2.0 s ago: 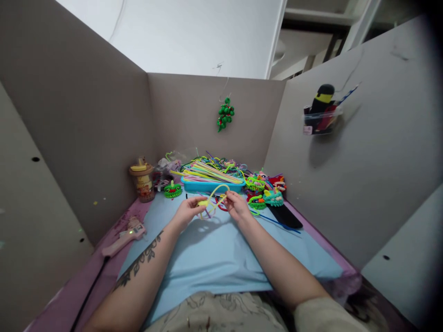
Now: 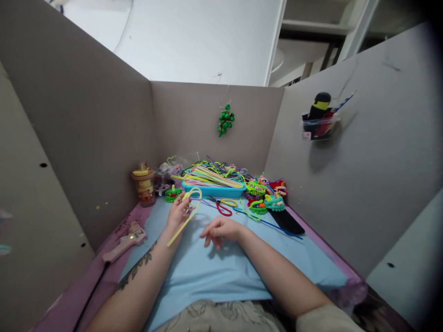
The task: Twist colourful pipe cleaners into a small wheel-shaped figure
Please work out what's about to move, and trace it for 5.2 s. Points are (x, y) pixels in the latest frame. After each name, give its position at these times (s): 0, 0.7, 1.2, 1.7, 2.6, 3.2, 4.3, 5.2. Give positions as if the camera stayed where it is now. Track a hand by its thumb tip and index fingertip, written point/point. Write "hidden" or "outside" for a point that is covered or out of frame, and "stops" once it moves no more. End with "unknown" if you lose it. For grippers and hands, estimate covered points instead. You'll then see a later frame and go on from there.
yellow and purple pipe cleaner wheel: (188, 205) (206, 208) (201, 207) (202, 208) (209, 208) (208, 210) (211, 213) (213, 215)
left hand: (191, 198)/(185, 194) (207, 208)/(202, 201) (201, 204)/(198, 199) (202, 204)/(199, 199) (206, 207)/(207, 201) (208, 208)/(207, 202) (212, 212)/(210, 206) (210, 215)/(215, 206)
right hand: (209, 231)/(201, 236) (200, 230)/(196, 230) (204, 222)/(199, 211) (200, 226)/(196, 228) (218, 201)/(216, 201) (210, 209)/(211, 213) (213, 204)/(214, 206) (213, 203)/(214, 207)

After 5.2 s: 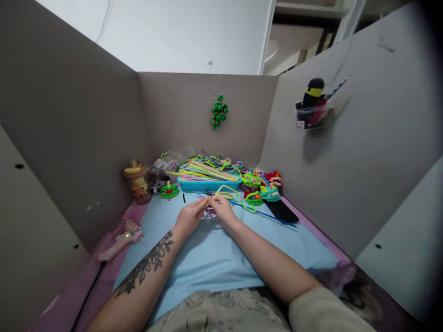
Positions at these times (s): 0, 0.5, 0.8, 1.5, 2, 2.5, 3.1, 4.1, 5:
left hand: (205, 210)/(210, 200) (204, 210)/(211, 202) (203, 209)/(210, 203) (204, 211)/(211, 204) (203, 205)/(204, 198) (205, 204)/(201, 194) (203, 202)/(197, 192) (203, 203)/(195, 196) (205, 204)/(196, 198)

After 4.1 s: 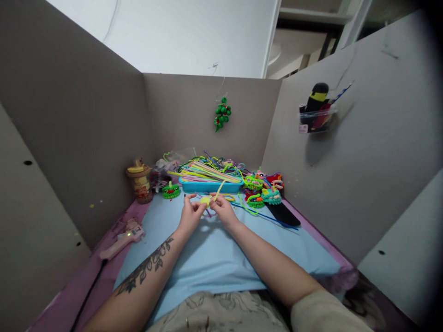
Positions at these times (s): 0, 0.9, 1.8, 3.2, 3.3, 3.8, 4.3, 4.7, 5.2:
yellow and purple pipe cleaner wheel: (206, 205) (207, 205) (207, 206) (207, 206) (206, 207) (206, 210) (205, 212) (206, 209) (206, 216)
left hand: (206, 204)/(197, 197) (207, 205)/(198, 199) (207, 206)/(199, 201) (202, 208)/(207, 202) (201, 209)/(208, 203) (200, 207)/(204, 206) (201, 209)/(204, 208) (197, 206)/(202, 201) (201, 211)/(206, 208)

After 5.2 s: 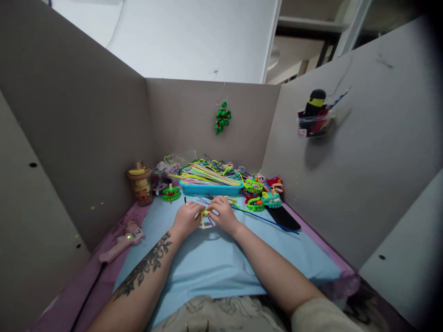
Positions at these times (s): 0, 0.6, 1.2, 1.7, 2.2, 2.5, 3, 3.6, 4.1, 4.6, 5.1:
yellow and purple pipe cleaner wheel: (206, 219) (205, 217) (204, 219) (207, 220) (206, 217) (206, 218) (206, 220) (206, 220) (206, 220) (205, 213) (204, 208)
right hand: (209, 210)/(207, 211) (209, 211)/(205, 211) (208, 213)/(203, 215) (210, 213)/(208, 213) (211, 210)/(210, 211) (210, 212)/(208, 212) (209, 214)/(212, 219) (209, 213)/(210, 216) (211, 213)/(211, 215) (211, 212)/(209, 206) (210, 212)/(207, 208)

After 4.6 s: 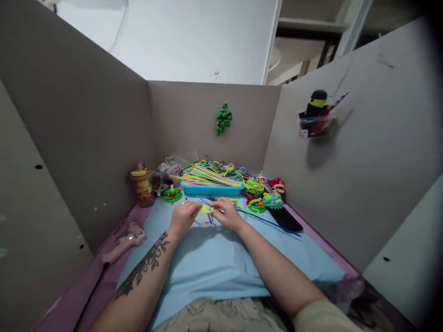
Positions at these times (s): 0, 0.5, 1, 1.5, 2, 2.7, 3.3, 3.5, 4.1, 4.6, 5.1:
yellow and purple pipe cleaner wheel: (206, 214) (205, 210) (208, 210) (207, 211) (205, 210) (204, 207) (195, 206) (191, 204) (197, 210) (206, 213) (205, 209)
left hand: (199, 209)/(202, 208) (198, 210)/(205, 212) (203, 213)/(205, 202) (204, 217)/(210, 206) (204, 217)/(205, 204) (203, 213)/(203, 203) (192, 209)/(192, 199) (188, 206)/(188, 197) (193, 212)/(193, 203) (200, 216)/(202, 205) (199, 214)/(203, 202)
right hand: (212, 213)/(210, 208) (211, 214)/(208, 210) (212, 209)/(211, 210) (210, 212)/(210, 213) (210, 212)/(209, 213) (209, 213)/(207, 205) (226, 201)/(225, 202) (227, 205)/(226, 208) (233, 194)/(233, 196) (214, 208)/(214, 208) (209, 214)/(208, 212)

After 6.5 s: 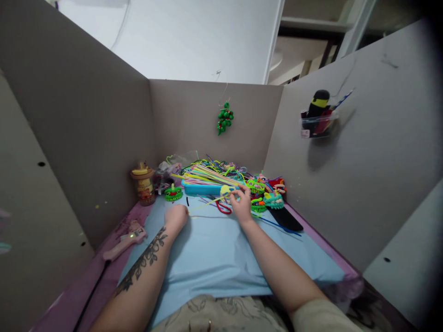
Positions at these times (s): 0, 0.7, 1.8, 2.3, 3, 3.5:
yellow and purple pipe cleaner wheel: (227, 194) (218, 204) (205, 209) stops
left hand: (184, 214)/(186, 216) (202, 211)/(201, 196) (202, 215)/(206, 211) (200, 216)/(205, 211) (201, 213)/(203, 206) (199, 215)/(203, 207)
right hand: (232, 194)/(231, 195) (221, 199)/(221, 199) (208, 211)/(207, 210) (209, 213)/(206, 214) (208, 216)/(203, 219) (209, 212)/(208, 209)

